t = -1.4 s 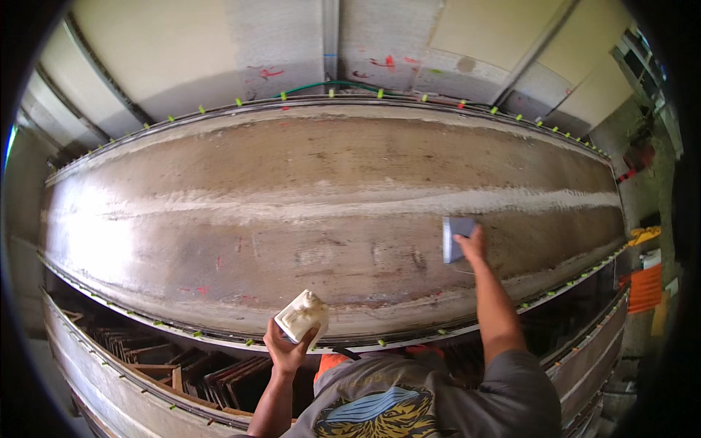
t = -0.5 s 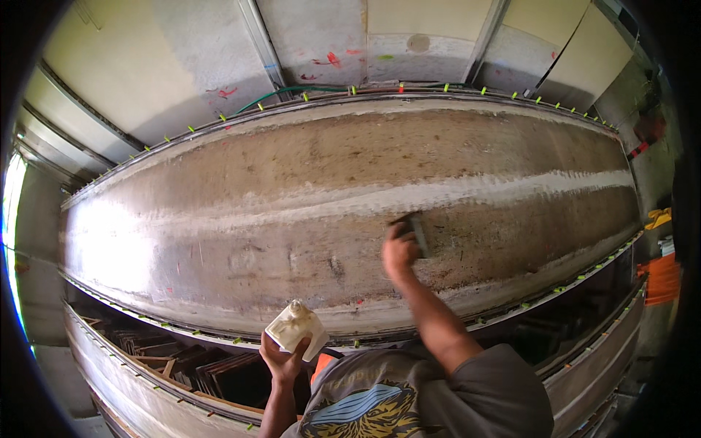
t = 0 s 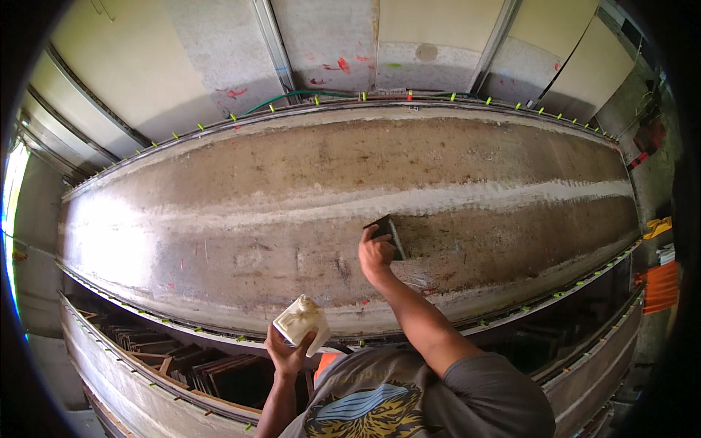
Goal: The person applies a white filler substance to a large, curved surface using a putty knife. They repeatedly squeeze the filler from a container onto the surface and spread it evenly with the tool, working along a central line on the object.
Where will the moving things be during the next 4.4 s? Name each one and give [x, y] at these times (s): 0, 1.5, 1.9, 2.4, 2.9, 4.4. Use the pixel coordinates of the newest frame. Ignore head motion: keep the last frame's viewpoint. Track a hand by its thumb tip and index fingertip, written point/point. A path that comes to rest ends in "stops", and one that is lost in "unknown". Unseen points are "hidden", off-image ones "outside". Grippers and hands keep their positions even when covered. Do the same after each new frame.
cream plastic bottle: [302, 324] [331, 340] [340, 327] [355, 318] [325, 334] [290, 333]
gray flat scraper: [386, 235] [385, 223] [346, 240] [475, 232] [391, 248] [419, 271]
left hand: [313, 332]/[294, 320] [344, 345]/[321, 337] [355, 336]/[327, 323] [367, 330]/[344, 314] [341, 345]/[314, 331] [302, 342]/[279, 327]
right hand: [372, 243]/[378, 224] [385, 231]/[377, 218] [345, 252]/[356, 238] [473, 229]/[491, 220] [394, 258]/[400, 239] [427, 275]/[428, 259]

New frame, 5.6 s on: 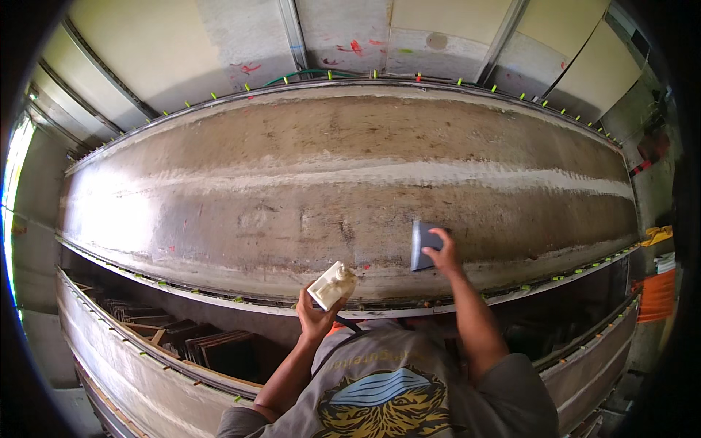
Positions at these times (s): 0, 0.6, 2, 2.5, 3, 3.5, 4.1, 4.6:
cream plastic bottle: [332, 287] [332, 281] [454, 232] [421, 230] [414, 258] [413, 260] [402, 256] [382, 260]
gray flat scraper: [428, 244] [462, 241] [495, 242] [496, 243] [455, 233] [505, 225] [449, 243] [443, 206]
left hand: [344, 299]/[321, 284] [348, 295]/[322, 282] [456, 245]/[446, 225] [427, 245]/[406, 225] [425, 272]/[400, 257] [423, 275]/[399, 258] [411, 273]/[389, 255] [395, 274]/[371, 258]
right hand: [426, 249]/[432, 232] [459, 242]/[479, 226] [495, 245]/[507, 224] [495, 243]/[504, 223] [456, 233]/[468, 222] [500, 235]/[504, 226] [435, 245]/[440, 239] [445, 203]/[458, 189]

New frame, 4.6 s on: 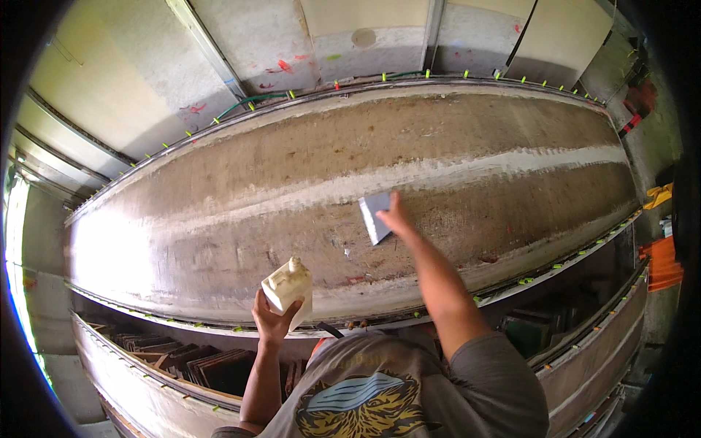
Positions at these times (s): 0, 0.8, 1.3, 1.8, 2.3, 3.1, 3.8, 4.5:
cream plastic bottle: [287, 289] [283, 296] [266, 295] [268, 299] [265, 307] [287, 305] [279, 308] [325, 297]
gray flat scraper: [377, 216] [420, 190] [320, 227] [371, 218] [291, 243] [411, 236] [309, 265] [437, 242]
left hand: [300, 301]/[279, 287] [295, 308]/[275, 295] [276, 309]/[259, 294] [277, 312]/[260, 297] [274, 319]/[257, 305] [299, 318]/[280, 303] [292, 319]/[274, 303] [337, 311]/[316, 291]
right hand: [377, 213]/[392, 194] [407, 189]/[414, 204] [306, 230]/[306, 218] [372, 215]/[394, 198] [291, 241]/[305, 222] [413, 233]/[431, 220] [318, 277]/[319, 264] [443, 240]/[458, 222]

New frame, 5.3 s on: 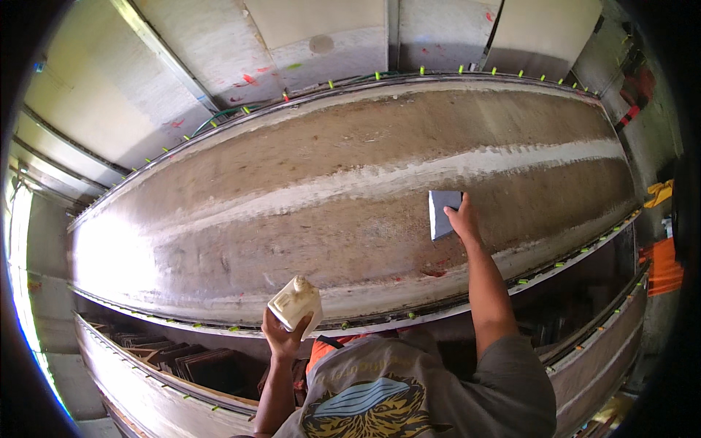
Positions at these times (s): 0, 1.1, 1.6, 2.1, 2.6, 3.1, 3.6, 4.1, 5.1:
cream plastic bottle: [296, 304] [224, 316] [229, 308] [215, 312] [217, 308] [228, 305] [253, 309] [253, 315] [283, 317]
gray flat scraper: [444, 212] [271, 268] [279, 269] [246, 263] [340, 221] [364, 244] [342, 257] [324, 261] [349, 231]
left hand: [309, 315]/[288, 300] [233, 324]/[220, 315] [235, 320]/[224, 308] [223, 322]/[210, 313] [224, 316]/[214, 310] [236, 316]/[222, 305] [259, 321]/[245, 303] [265, 323]/[250, 302] [298, 321]/[284, 312]
right hand: [448, 206]/[464, 196] [271, 271]/[279, 246] [278, 272]/[291, 251] [245, 266]/[254, 241] [334, 225]/[354, 201] [359, 246]/[382, 229] [337, 258]/[361, 242] [324, 264]/[342, 239] [351, 231]/[366, 212]

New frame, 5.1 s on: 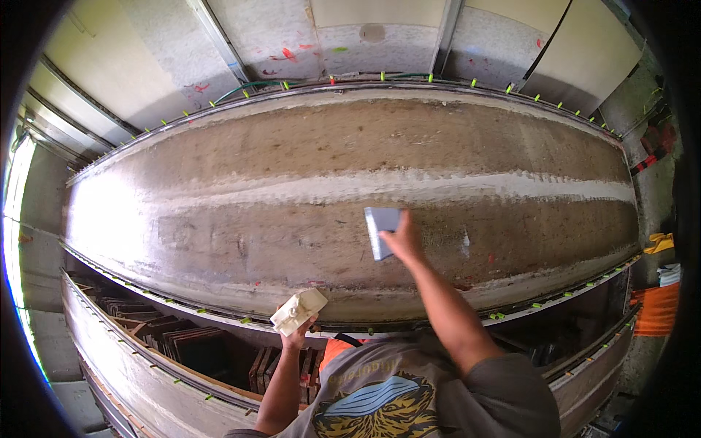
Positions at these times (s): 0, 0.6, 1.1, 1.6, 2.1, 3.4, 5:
cream plastic bottle: [298, 311] [308, 315] [332, 309] [344, 307] [348, 305] [459, 279] [498, 249]
gray flat scraper: [382, 231] [421, 244] [456, 240] [495, 255] [409, 263] [544, 240] [546, 255]
left hand: [314, 318]/[298, 306] [326, 322]/[304, 301] [344, 317]/[329, 298] [363, 319]/[347, 298] [364, 317]/[352, 300] [464, 297]/[443, 272] [500, 262]/[499, 243]
right hand: [384, 231]/[401, 214] [426, 246]/[442, 224] [445, 249]/[448, 238] [497, 255]/[514, 240] [412, 278]/[414, 268] [546, 240]/[556, 233] [549, 254]/[559, 250]

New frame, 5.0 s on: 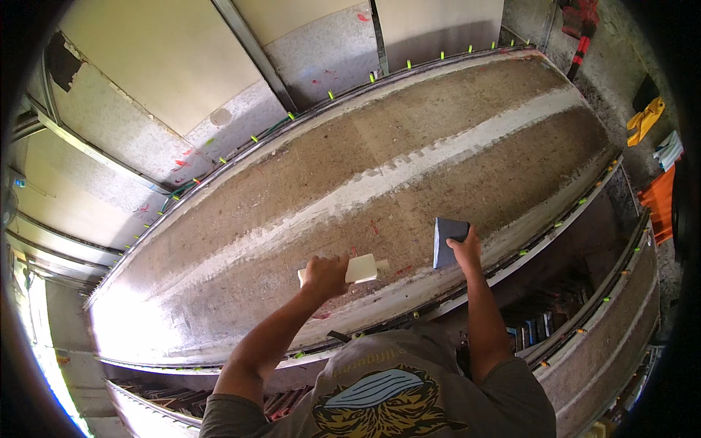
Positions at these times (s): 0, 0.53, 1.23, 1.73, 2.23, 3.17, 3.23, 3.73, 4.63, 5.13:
cream plastic bottle: [342, 272] [318, 229] [317, 294] [241, 339] [233, 341] [233, 355] [233, 356] [241, 344] [233, 340] [219, 345]
gray flat scraper: [449, 241] [450, 241] [381, 225] [285, 273] [287, 269] [247, 274] [243, 282] [398, 255] [363, 261] [298, 296]
left hand: [351, 283]/[341, 265] [325, 244]/[311, 228] [323, 310]/[302, 297] [250, 346]/[238, 335] [239, 350]/[230, 340] [240, 363]/[231, 353] [240, 363]/[231, 353] [248, 352]/[239, 340] [240, 350]/[231, 336] [226, 353]/[216, 339]
right hand: [449, 241]/[471, 226] [450, 241]/[466, 228] [386, 235]/[390, 218] [275, 271]/[280, 262] [288, 268]/[296, 250] [251, 283]/[248, 268] [251, 290]/[248, 273] [398, 251]/[413, 230] [364, 276]/[364, 260] [291, 306]/[282, 292]

